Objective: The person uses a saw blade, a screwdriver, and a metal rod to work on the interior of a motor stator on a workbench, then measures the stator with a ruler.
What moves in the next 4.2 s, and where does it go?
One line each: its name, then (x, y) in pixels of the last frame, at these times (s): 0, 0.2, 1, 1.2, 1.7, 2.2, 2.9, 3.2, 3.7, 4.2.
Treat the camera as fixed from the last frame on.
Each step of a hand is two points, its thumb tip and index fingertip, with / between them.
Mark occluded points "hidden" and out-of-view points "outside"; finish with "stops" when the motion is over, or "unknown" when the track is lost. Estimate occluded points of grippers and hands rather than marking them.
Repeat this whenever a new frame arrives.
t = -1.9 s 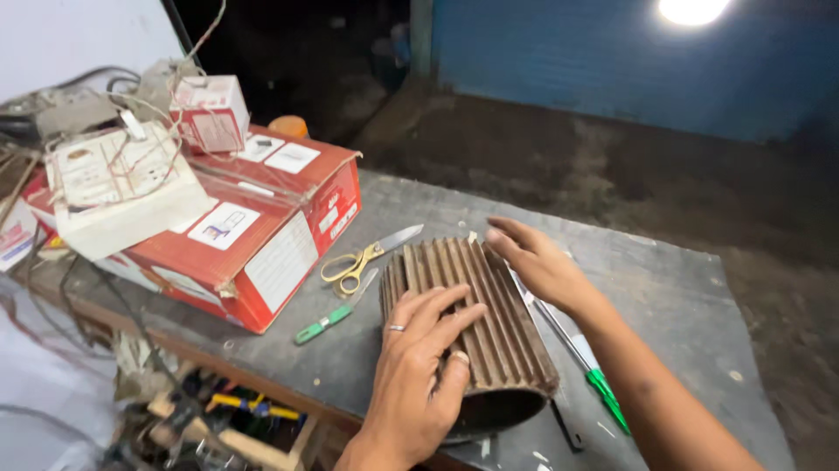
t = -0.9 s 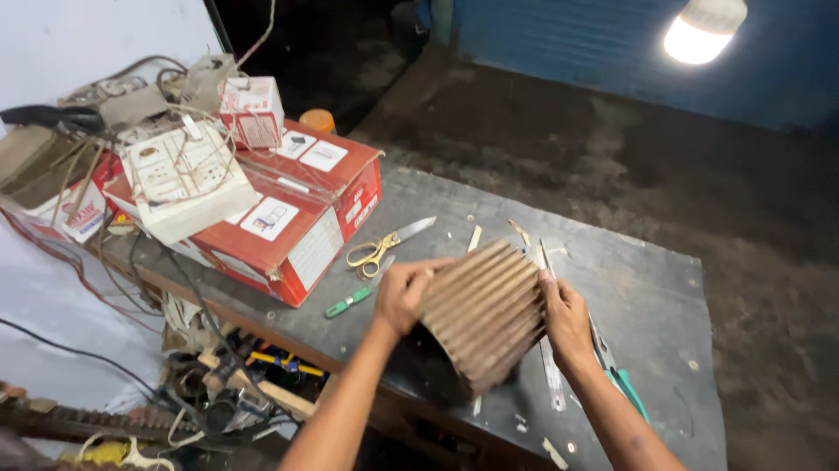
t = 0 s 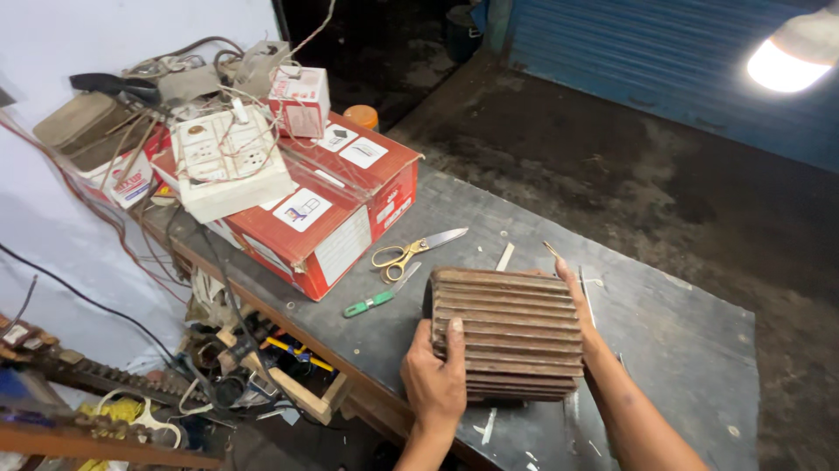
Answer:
ribbed metal motor stator: (505, 335) (514, 347) (504, 362) (510, 368) (570, 384) (513, 349) (479, 333) (483, 329) (498, 327) (496, 316)
long flat saw blade: hidden hidden hidden hidden hidden hidden hidden (578, 371) (597, 377) (638, 184)
left hand: (456, 320)/(452, 333) (452, 314)/(449, 339) (445, 302)/(437, 322) (445, 307)/(439, 327) (468, 332)/(477, 346) (430, 314)/(447, 300) (403, 292)/(424, 282) (432, 294)/(438, 265) (446, 310)/(446, 278) (469, 280)/(471, 260)
right hand: (560, 259)/(517, 277) (584, 292)/(546, 300) (605, 355)/(546, 339) (609, 355)/(563, 348) (682, 351)/(630, 366) (544, 258)/(546, 300) (580, 322)/(570, 316) (577, 380)/(588, 366) (582, 354)/(593, 355) (600, 246)/(602, 242)

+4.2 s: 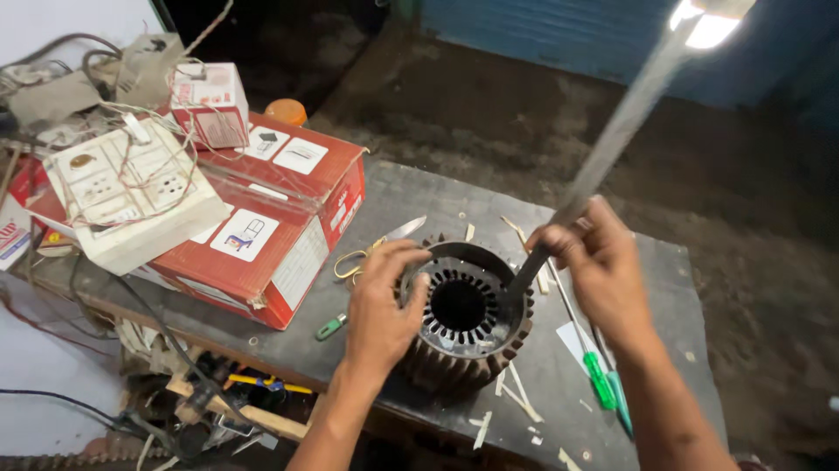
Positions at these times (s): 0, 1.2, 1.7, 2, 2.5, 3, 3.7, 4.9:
ribbed metal motor stator: (460, 314) (446, 324) (448, 329) (445, 330) (443, 328) (448, 328) (449, 325) (462, 322)
long flat saw blade: (590, 177) (424, 165) (415, 171) (411, 173) (408, 171) (406, 177) (394, 177) (362, 187)
long green-handled screwdriver: (575, 323) (546, 320) (597, 189) (623, 202) (621, 194) (621, 185) (624, 172) (581, 144)
left hand: (427, 281)/(426, 260) (440, 260)/(431, 255) (435, 257)/(423, 258) (432, 256)/(420, 261) (430, 253)/(418, 258) (429, 253)/(418, 258) (422, 248)/(424, 249) (403, 240)/(408, 239)
right hand: (551, 227)/(552, 223) (552, 340)/(553, 339) (523, 269)/(527, 249) (505, 302)/(507, 283) (500, 301)/(502, 287) (509, 282)/(515, 266) (497, 276)/(503, 262) (487, 245)/(492, 230)

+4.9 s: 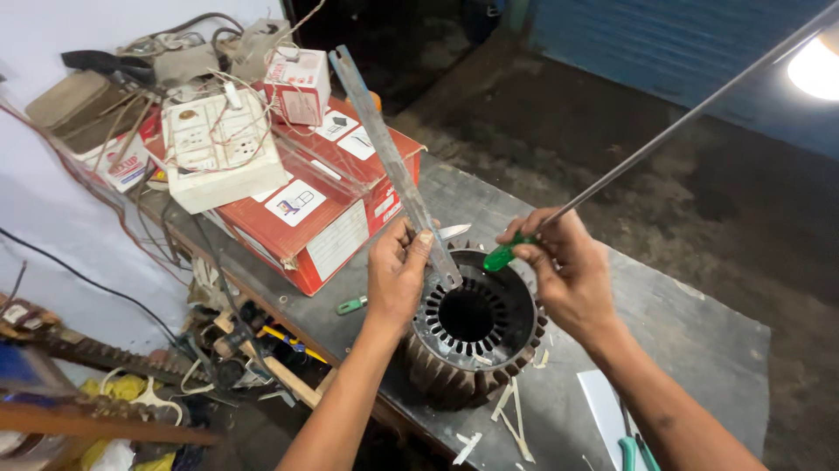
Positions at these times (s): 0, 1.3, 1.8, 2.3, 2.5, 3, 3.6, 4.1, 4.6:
long flat saw blade: (399, 173) (416, 188) stops
long green-handled screwdriver: (629, 162) (509, 162) (476, 163) (513, 174) (509, 171) (508, 176) (530, 181) (562, 181) (585, 183)
left hand: (428, 232)/(435, 231) (408, 236)/(427, 234) stops
right hand: (512, 252)/(520, 238) (479, 256)/(481, 240) (461, 265)/(461, 249) (460, 275)/(462, 258) (458, 283)/(457, 269) (459, 293)/(457, 278) (465, 308)/(465, 291) (488, 308)/(489, 294) (506, 306)/(505, 290)

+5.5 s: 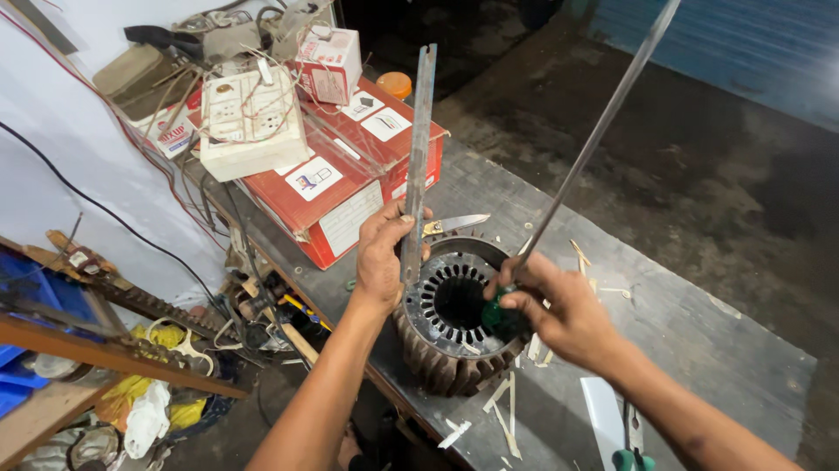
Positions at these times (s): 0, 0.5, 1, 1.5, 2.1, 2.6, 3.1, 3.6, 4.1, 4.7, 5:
long flat saw blade: (418, 170) (417, 171) (417, 169) (418, 169) (415, 169) (416, 171) (416, 169) (418, 170) (418, 170) (481, 181) (489, 173)
long green-handled screwdriver: (574, 177) (624, 169) (607, 172) (592, 179) (612, 176) (599, 174) (631, 183) (637, 173) (624, 165) (601, 163) (532, 279)
left hand: (405, 217)/(426, 216) (404, 218)/(424, 217) (406, 218)/(427, 216) (405, 219)/(426, 217) (404, 218)/(424, 217) (404, 218)/(424, 217) (403, 218)/(423, 217) (406, 218)/(425, 218) (407, 218)/(427, 216) (450, 244)/(460, 236) (465, 252)/(461, 243)
right hand: (508, 296)/(508, 277) (538, 267)/(543, 249) (529, 265)/(534, 245) (518, 273)/(524, 256) (524, 269)/(529, 252) (520, 278)/(525, 257) (527, 288)/(531, 269) (519, 284)/(519, 270) (520, 268)/(525, 247) (564, 244)/(570, 239) (538, 309)/(538, 284)

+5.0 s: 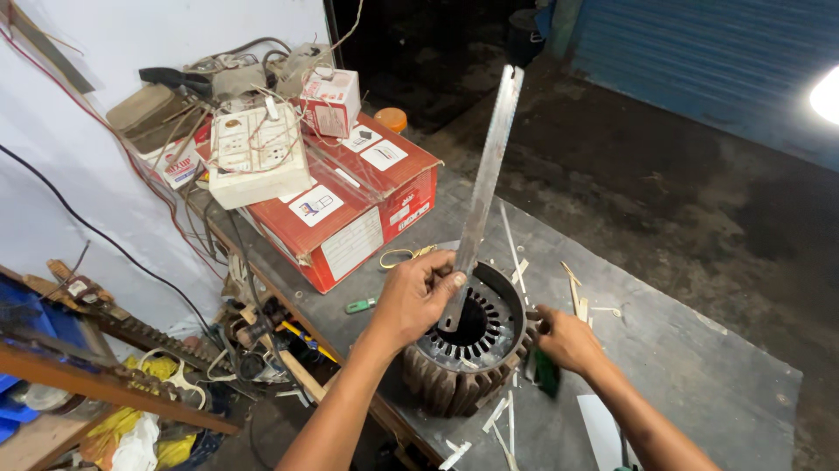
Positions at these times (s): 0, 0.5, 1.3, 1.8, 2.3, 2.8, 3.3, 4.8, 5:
long flat saw blade: (481, 203) (523, 206) (586, 255) (544, 264) (499, 299) (526, 299) (501, 311) (524, 292) (511, 299)
long green-handled screwdriver: (526, 304) (517, 359) stops
left hand: (460, 277)/(456, 269) (477, 296)/(479, 278) (437, 271)/(450, 259) (428, 273)/(445, 253) stops
right hand: (532, 333)/(532, 308) (550, 254)/(545, 214) (535, 296)/(559, 249) (509, 295)/(520, 264) (489, 318)/(487, 295) (516, 305)/(513, 302) (490, 319)/(490, 315) (520, 289)/(516, 277) (506, 305)/(503, 291)

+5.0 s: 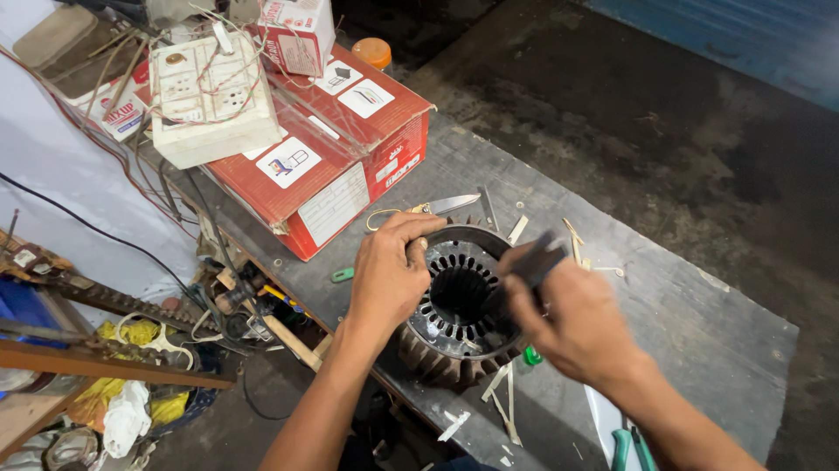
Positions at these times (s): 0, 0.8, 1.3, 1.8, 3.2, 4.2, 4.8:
long flat saw blade: (520, 277) (504, 294) (555, 276) (575, 281) (601, 285) (523, 292) (506, 298)
right hand: (516, 284)/(511, 268) (509, 308)/(495, 292) (564, 277)/(558, 263) (584, 276)/(581, 266) (614, 275)/(608, 278) (522, 297)/(514, 284) (506, 313)/(499, 300)

